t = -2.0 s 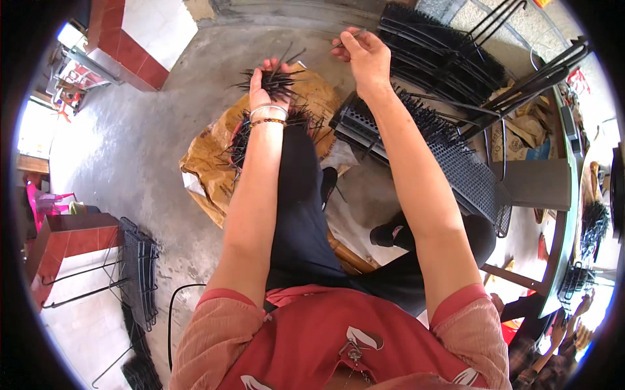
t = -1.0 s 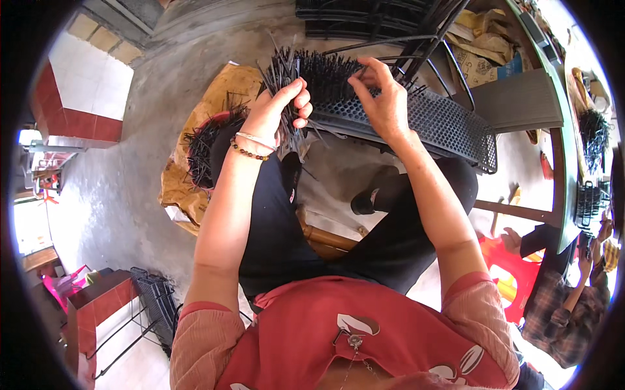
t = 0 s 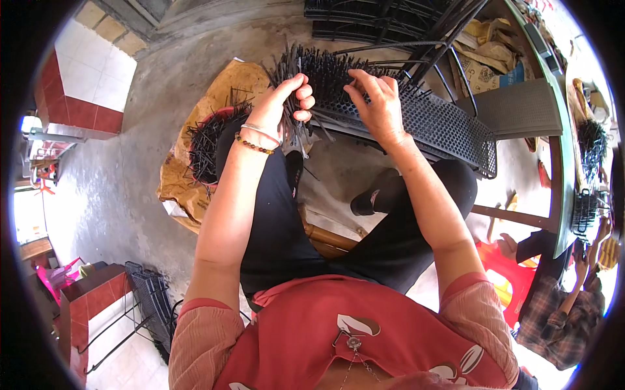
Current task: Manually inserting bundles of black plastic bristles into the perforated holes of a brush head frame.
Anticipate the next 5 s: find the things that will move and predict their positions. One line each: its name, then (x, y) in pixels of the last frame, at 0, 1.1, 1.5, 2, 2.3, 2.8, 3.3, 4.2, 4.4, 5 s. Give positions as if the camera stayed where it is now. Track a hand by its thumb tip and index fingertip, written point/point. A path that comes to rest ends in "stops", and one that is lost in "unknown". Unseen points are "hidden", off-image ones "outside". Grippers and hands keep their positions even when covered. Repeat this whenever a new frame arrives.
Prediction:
bundle of black plastic bristles: (292, 99) (257, 99) (260, 103) (265, 103) (261, 104) (259, 96) (262, 92) (348, 140) (354, 154) (350, 156)
left hand: (298, 75)/(303, 83) (249, 70)/(257, 78) (254, 68)/(260, 78) (269, 72)/(272, 79) (270, 74)/(277, 78) (262, 69)/(273, 75) (269, 71)/(276, 75) (362, 153)/(371, 137) (368, 155)/(373, 151) (363, 147)/(369, 149)
right hand: (349, 89)/(352, 74) (355, 88)/(355, 80) (357, 88)/(353, 78) (355, 89)/(350, 79) (355, 89)/(345, 78) (351, 93)/(349, 81) (296, 43)/(307, 39) (418, 67)/(416, 67) (403, 68)/(403, 66) (398, 71)/(400, 69)

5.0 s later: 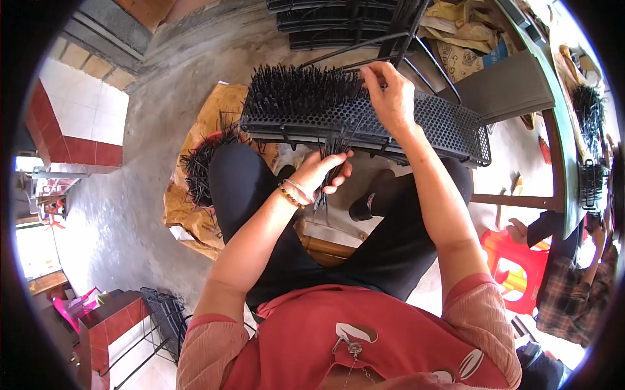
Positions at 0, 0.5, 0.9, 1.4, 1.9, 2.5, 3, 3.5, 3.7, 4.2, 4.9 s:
left hand: (342, 155)/(350, 155) (346, 153)/(352, 150) (343, 151)/(351, 154) (350, 157)/(361, 156) (349, 158)/(357, 160) (351, 162)/(356, 163) (353, 164)/(357, 165) (353, 164)/(360, 164) (352, 159)/(359, 160) (349, 154)/(356, 151) (352, 162)/(358, 160)
right hand: (365, 72)/(368, 69) (362, 75)/(368, 72) (355, 90)/(358, 83) (357, 108)/(354, 114) (367, 78)/(370, 79) (347, 91)/(350, 84) (341, 95)/(344, 86) (349, 91)/(351, 84) (344, 99)/(345, 89) (346, 121)/(348, 125) (352, 82)/(352, 78)

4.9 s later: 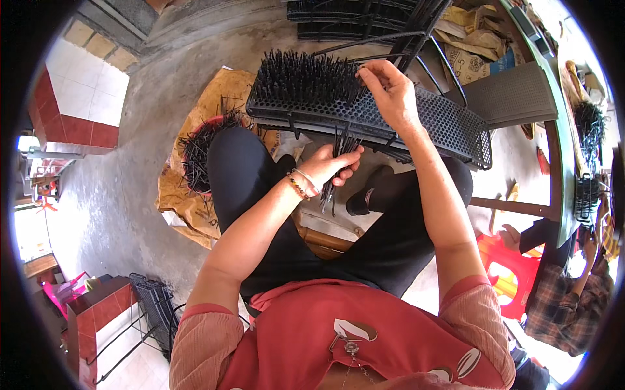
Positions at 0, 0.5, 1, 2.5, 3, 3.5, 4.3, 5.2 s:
right hand: (365, 74)/(364, 70) (357, 74)/(357, 70) (353, 85)/(354, 78) (354, 83)/(353, 76) (347, 87)/(344, 77) (352, 81)/(351, 73) (350, 88)/(352, 78) (353, 71)/(355, 67)

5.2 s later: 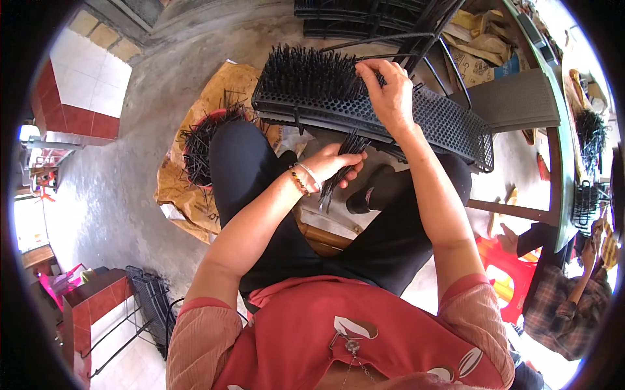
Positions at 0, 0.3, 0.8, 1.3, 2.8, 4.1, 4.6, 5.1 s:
bundle of black plastic bristles: (346, 159) (345, 159) (345, 161) (343, 152) (344, 156) (343, 152) (342, 144) (337, 148)
small tuft of black plastic bristles: hidden hidden hidden hidden hidden hidden (356, 115) (357, 90)
left hand: (361, 157)/(365, 158) (361, 156)/(365, 157) (363, 161)/(366, 163) (360, 148)/(365, 150) (359, 155)/(366, 152) (359, 150)/(366, 144) (357, 142)/(366, 139) (353, 144)/(361, 143)
right hand: (362, 69)/(364, 65) (366, 68)/(368, 63) (350, 85)/(353, 81) (362, 92)/(367, 90) (364, 79)/(363, 72) (368, 102)/(371, 99) (364, 92)/(364, 100) (373, 63)/(367, 64)

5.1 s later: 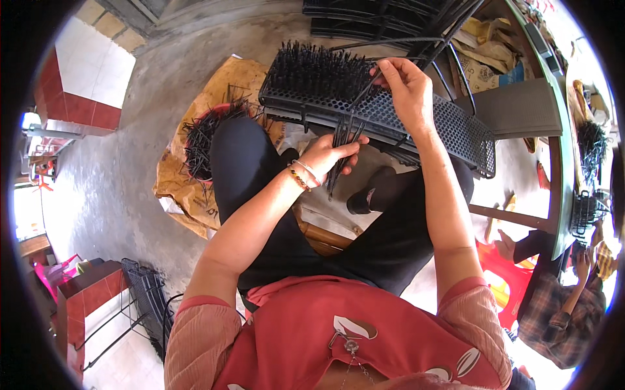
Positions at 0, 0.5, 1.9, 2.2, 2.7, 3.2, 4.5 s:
bundle of black plastic bristles: (342, 148) (329, 148) (331, 155) (332, 156) (333, 157) hidden (329, 147)
left hand: (358, 145)/(366, 144) (344, 139)/(355, 139) (344, 155)/(349, 154) stops
right hand: (382, 65)/(376, 66) (392, 59)/(383, 60) (346, 82)/(346, 74) (340, 85)/(341, 79) (340, 84)/(340, 79) (336, 84)/(341, 80) (355, 99)/(355, 95)

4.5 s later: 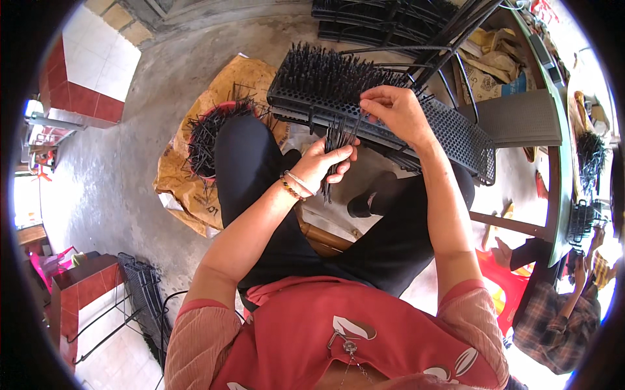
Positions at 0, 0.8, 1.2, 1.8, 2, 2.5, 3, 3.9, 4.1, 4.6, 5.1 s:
bundle of black plastic bristles: (335, 148) (337, 155) (336, 156) (337, 155) (334, 154) (335, 155) (341, 158) (344, 161) (345, 160) (347, 155) (364, 157)
left hand: (349, 148)/(356, 145) (349, 153)/(358, 152) (349, 155)/(358, 154) (354, 153)/(357, 150) (352, 150)/(356, 148) (351, 143)/(358, 148) (353, 156)/(361, 156) (359, 159)/(364, 155) (360, 158)/(365, 156) (361, 153)/(370, 152) (379, 157)/(387, 157)
right hand: (363, 103)/(362, 99) (372, 81)/(374, 71) (371, 82)/(374, 73) (354, 95)/(355, 87) (364, 85)/(369, 79) (396, 78)/(390, 76) (381, 84)/(380, 80) (366, 93)/(370, 90) (363, 91)/(369, 89) (367, 117)/(367, 117) (429, 85)/(426, 83)

